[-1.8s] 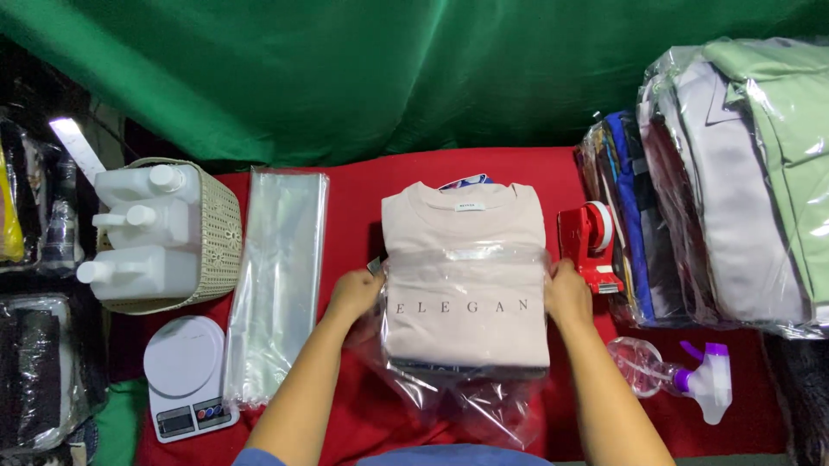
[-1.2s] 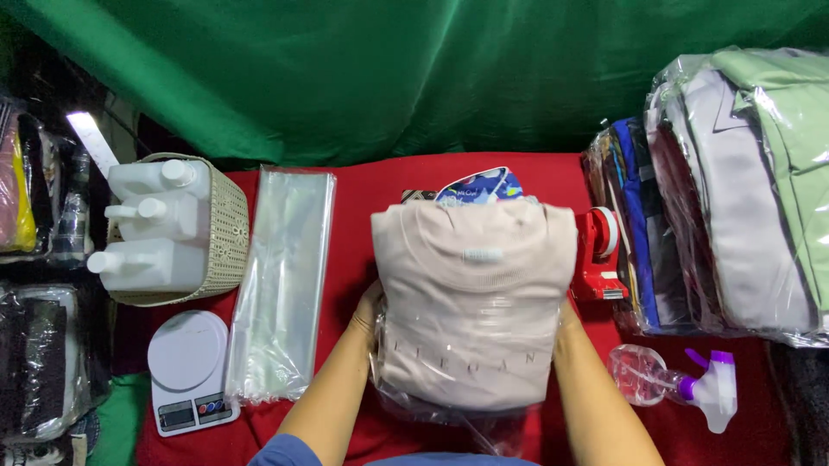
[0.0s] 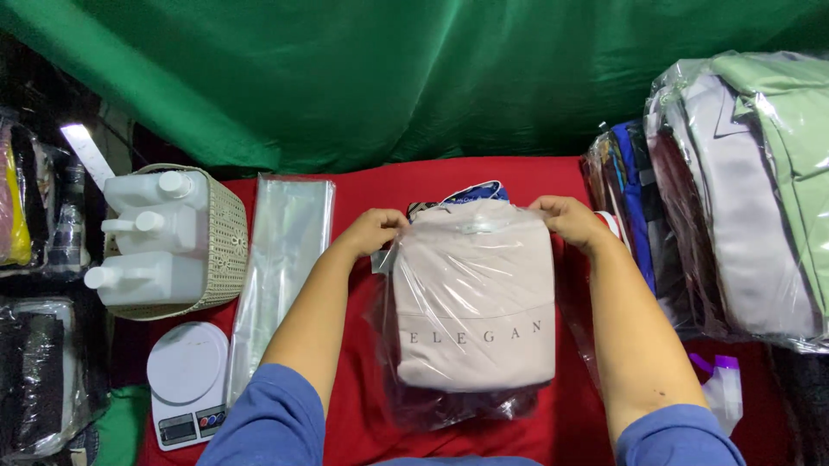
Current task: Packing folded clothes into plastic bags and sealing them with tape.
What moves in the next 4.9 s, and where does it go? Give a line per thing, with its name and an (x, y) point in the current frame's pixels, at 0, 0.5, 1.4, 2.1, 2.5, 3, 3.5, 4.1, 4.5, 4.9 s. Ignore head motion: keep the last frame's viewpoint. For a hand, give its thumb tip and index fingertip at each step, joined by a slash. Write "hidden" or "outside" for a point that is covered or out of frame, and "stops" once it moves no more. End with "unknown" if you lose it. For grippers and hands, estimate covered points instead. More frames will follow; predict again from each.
stack of folded clothes with beige sweatshirt: (473, 298) (473, 298) (471, 303) (471, 301) (470, 299) (469, 295) (464, 304) (471, 284) (467, 279) (473, 275)
clear plastic packing bag: (468, 313) (469, 302) (461, 302) (462, 305) (462, 304) (463, 303) (461, 317) (470, 303) (466, 298) (469, 293)
left hand: (394, 236)/(409, 231) (404, 210)/(405, 210) (418, 313)/(383, 296) (419, 312)/(383, 299) (418, 313)/(383, 299) (417, 311)/(382, 296) (413, 287)/(377, 275) (379, 301)/(378, 306) (420, 278)/(406, 282) (418, 273)/(408, 282)
right hand: (545, 229)/(527, 215) (535, 209)/(532, 205) (538, 286)/(536, 274) (540, 290)/(536, 276) (539, 291)/(535, 278) (539, 289)/(536, 275) (536, 264)/(527, 258) (537, 252)/(532, 273) (539, 251)/(528, 271) (542, 241)/(527, 263)

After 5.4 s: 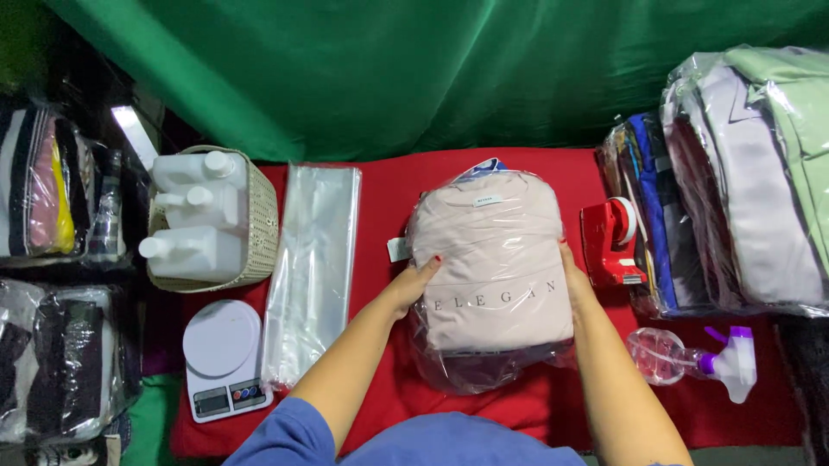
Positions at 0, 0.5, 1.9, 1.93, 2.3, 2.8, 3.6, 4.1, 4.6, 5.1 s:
stack of folded clothes with beige sweatshirt: (492, 264) (491, 265) (476, 285) (476, 285) (476, 285) (481, 299) (494, 335) (482, 287) (497, 383) (484, 333)
clear plastic packing bag: (490, 280) (489, 279) (477, 286) (477, 285) (480, 290) (480, 313) (493, 346) (479, 300) (484, 391) (474, 338)
left hand: (452, 254)/(433, 269) (439, 244)/(427, 262) (401, 193)/(397, 192) (403, 194)/(398, 190) (415, 208)/(419, 205) (433, 336)/(426, 290) (416, 395)/(387, 352) (434, 257)/(409, 245) (481, 329)/(472, 298) (491, 431)/(489, 415)
right hand: (563, 240)/(546, 258) (558, 243)/(546, 262) (519, 180)/(519, 184) (517, 181)/(517, 185) (538, 178)/(525, 189) (551, 215)/(549, 200) (603, 373)/(602, 361) (535, 333)/(543, 309) (573, 436)/(562, 420) (556, 296)/(539, 289)

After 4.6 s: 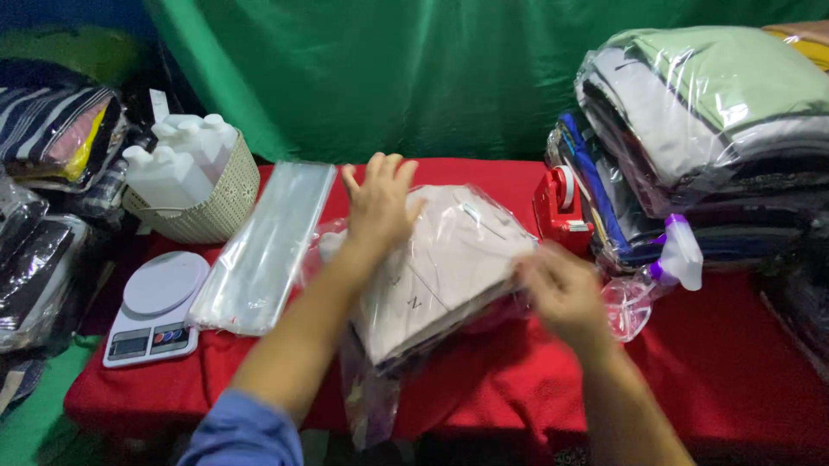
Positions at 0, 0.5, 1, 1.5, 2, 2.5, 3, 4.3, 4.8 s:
stack of folded clothes with beige sweatshirt: (434, 274) (433, 266) (419, 246) (419, 255) (426, 255) (428, 276) (433, 288) (437, 276) (440, 264)
clear plastic packing bag: (421, 285) (424, 272) (417, 250) (418, 264) (424, 266) (425, 291) (432, 279) stops
left hand: (418, 219)/(408, 181) (431, 343)/(437, 354) (331, 265)/(326, 267) (395, 425)/(388, 419) (364, 229)/(354, 231) (348, 204)/(352, 226) (357, 177)/(363, 194) (384, 258)/(353, 220) (376, 261)/(375, 254)
right hand: (504, 283)/(494, 275) (499, 219)/(491, 238) (487, 345)/(500, 322) (476, 464)/(482, 457) (493, 241)/(489, 241) (532, 195)/(514, 214) (530, 148)/(527, 164) (509, 260)/(520, 256) (499, 286)/(493, 285)

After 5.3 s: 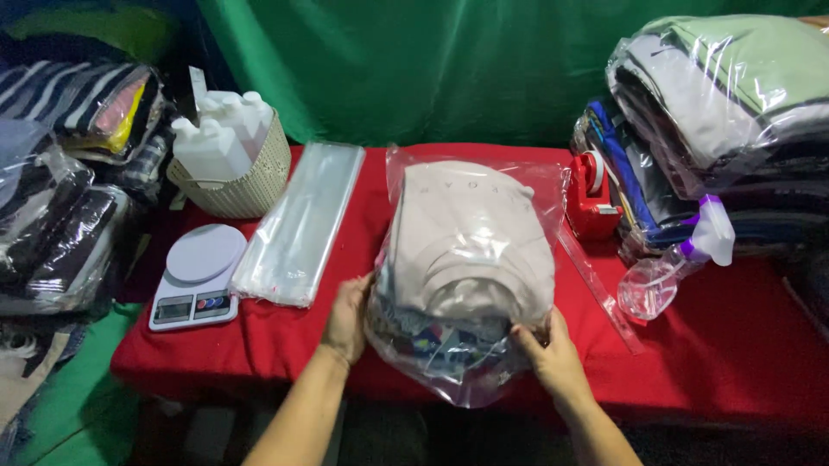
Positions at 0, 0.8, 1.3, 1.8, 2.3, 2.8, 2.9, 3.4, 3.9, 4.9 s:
stack of folded clothes with beige sweatshirt: (466, 259) (464, 259) (463, 250) (459, 261) (470, 243) (463, 243) (461, 242) (455, 265) (442, 279) (450, 258)
clear plastic packing bag: (468, 271) (462, 269) (463, 264) (461, 272) (461, 271) (459, 296) (457, 293) (446, 297) (436, 298) (436, 279)
left hand: (355, 278)/(395, 263) (365, 283)/(369, 293) (425, 265)/(400, 224) (385, 328)/(382, 316) (401, 394)/(409, 382) (384, 226)/(367, 233) (421, 233)/(384, 228) (376, 204)/(391, 226) (358, 165)/(377, 199) (471, 285)/(454, 203)
right hand: (520, 326)/(525, 310) (513, 327)/(543, 280) (527, 261)/(531, 237) (396, 385)/(378, 339) (480, 323)/(470, 320) (535, 239)/(551, 218) (520, 237)/(519, 239) (538, 195)/(523, 223) (531, 226)/(507, 254) (523, 208)/(514, 192)

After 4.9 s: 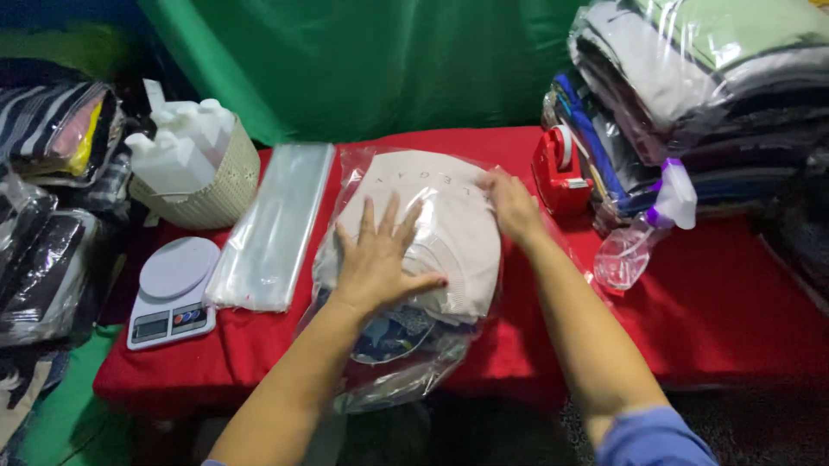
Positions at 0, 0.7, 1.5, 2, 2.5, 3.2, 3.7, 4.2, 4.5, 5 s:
stack of folded clothes with beige sweatshirt: (414, 249) (415, 243) (410, 240) (417, 233) (425, 230) (425, 238) (411, 222) (408, 230) stops
clear plastic packing bag: (408, 272) (405, 267) (401, 273) (415, 272) (424, 270) (420, 264) (408, 261) (396, 255) (395, 247) (408, 270)
left hand: (437, 273)/(412, 194) (429, 299)/(417, 224) (352, 237)/(319, 201) (378, 266)/(357, 252) (315, 196)/(334, 216) (365, 178)/(364, 188) (340, 195)/(345, 196) (357, 286)/(316, 220) (367, 341)/(359, 341) (403, 400)/(399, 397)
right hand: (491, 192)/(481, 178) (484, 170)/(489, 177) (507, 222)/(520, 206) (474, 236)/(472, 204) (485, 152)/(473, 140) (456, 152)/(472, 150) (471, 191)/(468, 200) (515, 237)/(514, 230) (368, 409)/(344, 392) (402, 376)/(398, 333)

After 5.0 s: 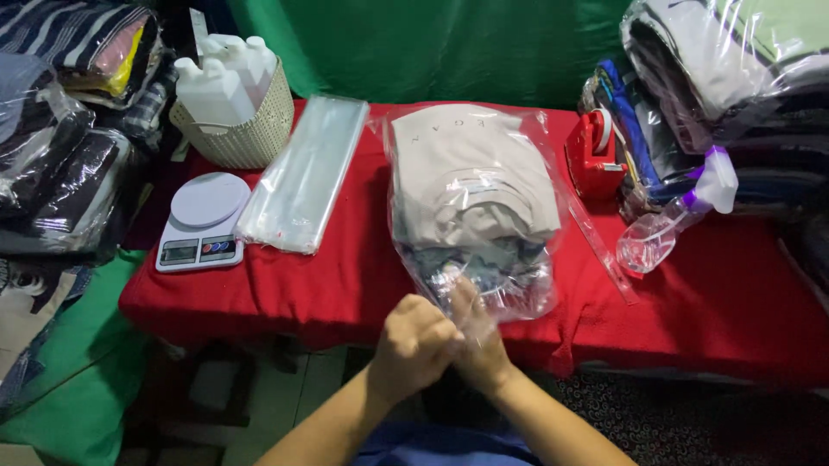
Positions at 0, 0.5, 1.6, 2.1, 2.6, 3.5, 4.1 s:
clear plastic packing bag: (471, 220) (477, 246) (479, 245) (487, 243) (486, 249) (476, 221) (476, 217)
left hand: (461, 338)/(458, 335) (460, 359)/(458, 316) (511, 199)/(493, 156) (503, 208)/(483, 171) (512, 228)/(527, 177) (491, 126)/(485, 125) (500, 136)/(493, 134)
right hand: (442, 327)/(445, 284) (463, 256)/(440, 223) (476, 273)/(478, 235) (534, 231)/(542, 220) (528, 261)/(528, 246) (500, 240)/(506, 209) (500, 222)/(497, 182)

